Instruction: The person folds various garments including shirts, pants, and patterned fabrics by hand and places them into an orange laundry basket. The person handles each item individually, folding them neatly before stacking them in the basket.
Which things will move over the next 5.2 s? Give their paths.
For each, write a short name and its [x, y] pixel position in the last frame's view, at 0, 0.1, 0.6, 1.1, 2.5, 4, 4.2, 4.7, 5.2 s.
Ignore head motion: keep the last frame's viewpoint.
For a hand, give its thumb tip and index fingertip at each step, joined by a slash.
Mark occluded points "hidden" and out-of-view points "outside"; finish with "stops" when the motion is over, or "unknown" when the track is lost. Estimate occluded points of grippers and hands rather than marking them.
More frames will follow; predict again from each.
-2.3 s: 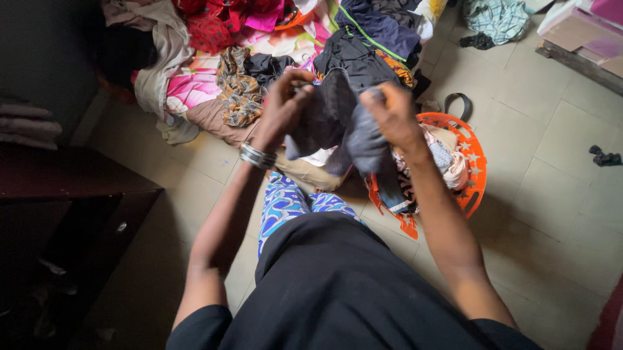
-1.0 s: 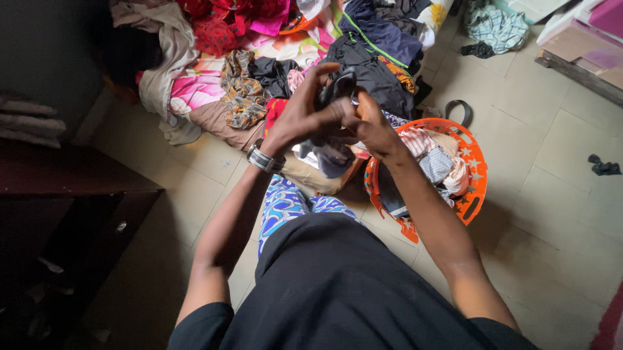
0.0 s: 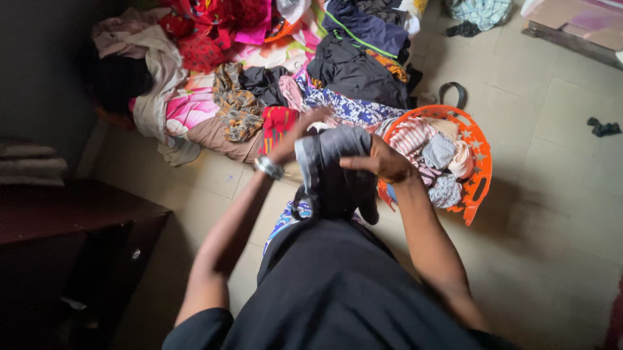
dark gray garment: [336, 170] [336, 162] [345, 130] [353, 139] [385, 206] [376, 199] [377, 194] [389, 217] [389, 217]
left hand: [322, 131]/[326, 106] [328, 144]/[335, 124] [335, 126]/[333, 134] [340, 144]/[336, 147] [363, 214]/[353, 199] [373, 208]/[377, 187] [375, 207]/[382, 186] [339, 218]/[343, 188] [313, 213]/[314, 180]
right hand: [346, 159]/[338, 131] [345, 149]/[336, 130] [396, 118]/[397, 114] [349, 162]/[359, 147] [393, 210]/[392, 208] [380, 201]/[387, 191] [382, 192]/[391, 181] [406, 262]/[399, 228] outside

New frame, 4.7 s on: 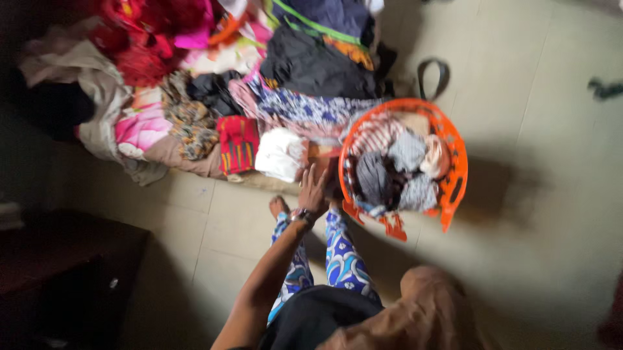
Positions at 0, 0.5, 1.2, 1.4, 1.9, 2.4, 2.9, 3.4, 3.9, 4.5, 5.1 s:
pink floral shorts: [268, 115] [268, 115] [268, 115] [268, 115] [268, 115] [268, 115] [268, 115] [268, 115] [268, 115] [242, 121] [261, 154]
left hand: [329, 201]/[327, 170] [299, 205]/[292, 172] [271, 202]/[260, 172] [269, 201]/[257, 171] [257, 199]/[245, 169] [241, 188]/[227, 164] [231, 187]/[222, 164] [191, 202]/[184, 175] [199, 202]/[193, 172] [207, 199]/[195, 172] [211, 195]/[198, 164]
right hand: [373, 306]/[359, 269] outside outside outside outside outside outside [176, 246]/[177, 228] [240, 189]/[244, 174] [221, 136]/[225, 118] [241, 180]/[241, 171]

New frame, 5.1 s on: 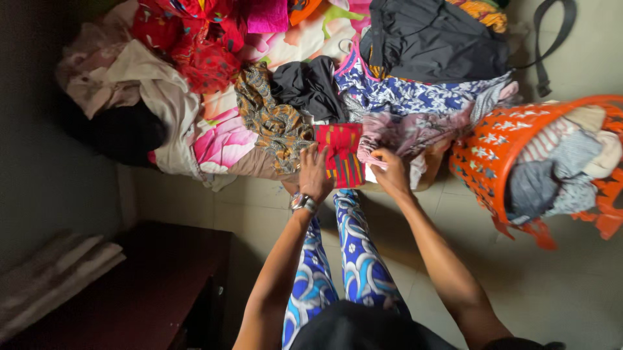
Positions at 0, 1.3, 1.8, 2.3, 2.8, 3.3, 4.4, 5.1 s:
pink floral shorts: [399, 138] [197, 146] [231, 199] [244, 159] [209, 47] [243, 92] [326, 221] [298, 241]
left hand: [334, 179]/[325, 145] outside outside outside outside outside [299, 234]/[315, 226] [229, 223]/[238, 200]
right hand: [371, 164]/[372, 155] [410, 45]/[372, 12] unknown

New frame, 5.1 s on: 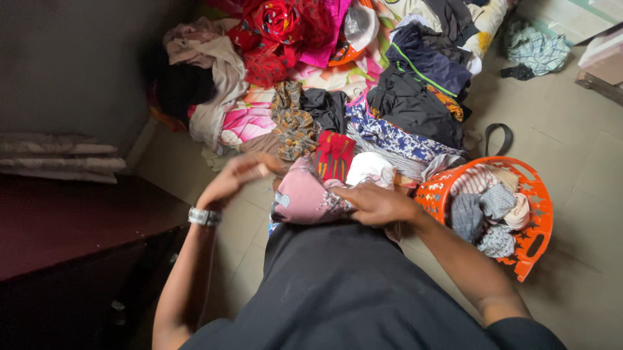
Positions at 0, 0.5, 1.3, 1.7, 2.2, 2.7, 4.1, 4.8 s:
pink floral shorts: [313, 194] [352, 196] [371, 172] [386, 179] [406, 218] [465, 229] [487, 217] [465, 229]
red cloth with yellow and black stripes: [334, 156] [334, 156] [334, 156] [334, 156] [334, 156] [334, 156] [334, 156] [309, 150]
left hand: [264, 174]/[274, 164] [309, 215]/[316, 205] [330, 131]/[324, 120] [354, 160]/[369, 164] [390, 216]/[388, 219] [448, 243]/[437, 215] [475, 228]/[489, 210] [299, 199]/[293, 196]
right hand: [356, 216]/[325, 185] [353, 183]/[338, 162] [392, 173]/[383, 168] [399, 182]/[393, 184] [420, 227]/[421, 218] [466, 242]/[466, 242] [468, 245]/[492, 239] [354, 206]/[345, 191]

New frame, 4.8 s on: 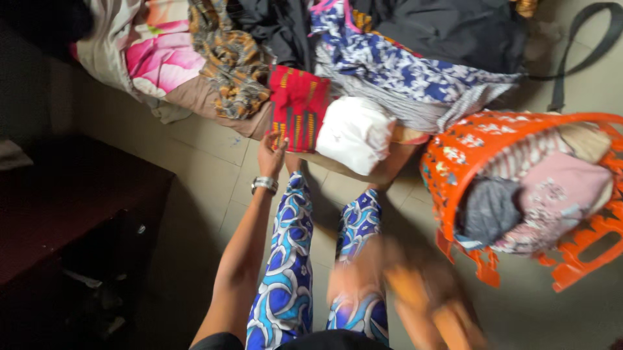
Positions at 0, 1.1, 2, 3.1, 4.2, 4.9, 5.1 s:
red cloth with yellow and black stripes: [297, 108] [284, 106] outside [594, 128] [575, 177] stops
light gray patterned garment: [409, 107] [409, 107] [409, 107] [409, 107] [392, 77] [415, 55] [299, 153]
left hand: [290, 137]/[281, 130] [287, 140]/[278, 123] [534, 174]/[531, 128] [498, 186]/[533, 126] [287, 132]/[287, 123] [292, 118]/[303, 115] [285, 122]/[316, 119]
right hand: [396, 268]/[377, 227] [308, 190]/[335, 140] [597, 154]/[596, 130] [534, 120]/[564, 99] [367, 76]/[370, 75] [404, 122]/[407, 115] [265, 299]/[262, 280]

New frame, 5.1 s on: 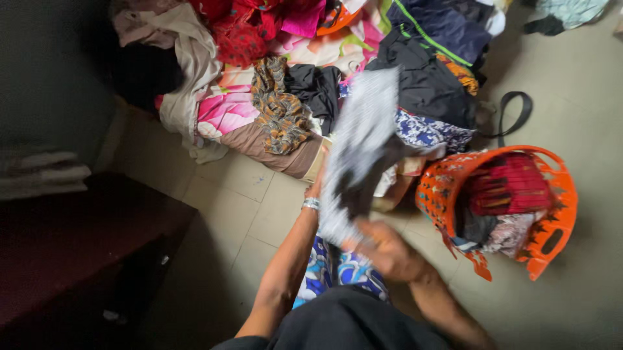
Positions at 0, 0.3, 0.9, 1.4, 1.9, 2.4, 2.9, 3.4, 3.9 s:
light gray patterned garment: [360, 156] [354, 198] [434, 235] [420, 285] [418, 238] [445, 164] [521, 168] [513, 194] [358, 128]
left hand: [332, 158]/[350, 159] [293, 173]/[314, 155] [346, 286]/[364, 221] [377, 305]/[374, 256] [325, 245]/[323, 236] [374, 135]/[371, 135] [479, 158]/[480, 96] [478, 174]/[501, 95] [244, 91]/[236, 49]
right hand: [352, 243]/[347, 235] [398, 272]/[383, 257] [478, 155]/[449, 149] [471, 274]/[413, 230] [471, 186]/[455, 178] [477, 125]/[466, 120] [506, 146]/[557, 84] [386, 134]/[383, 125] [451, 119]/[437, 121]

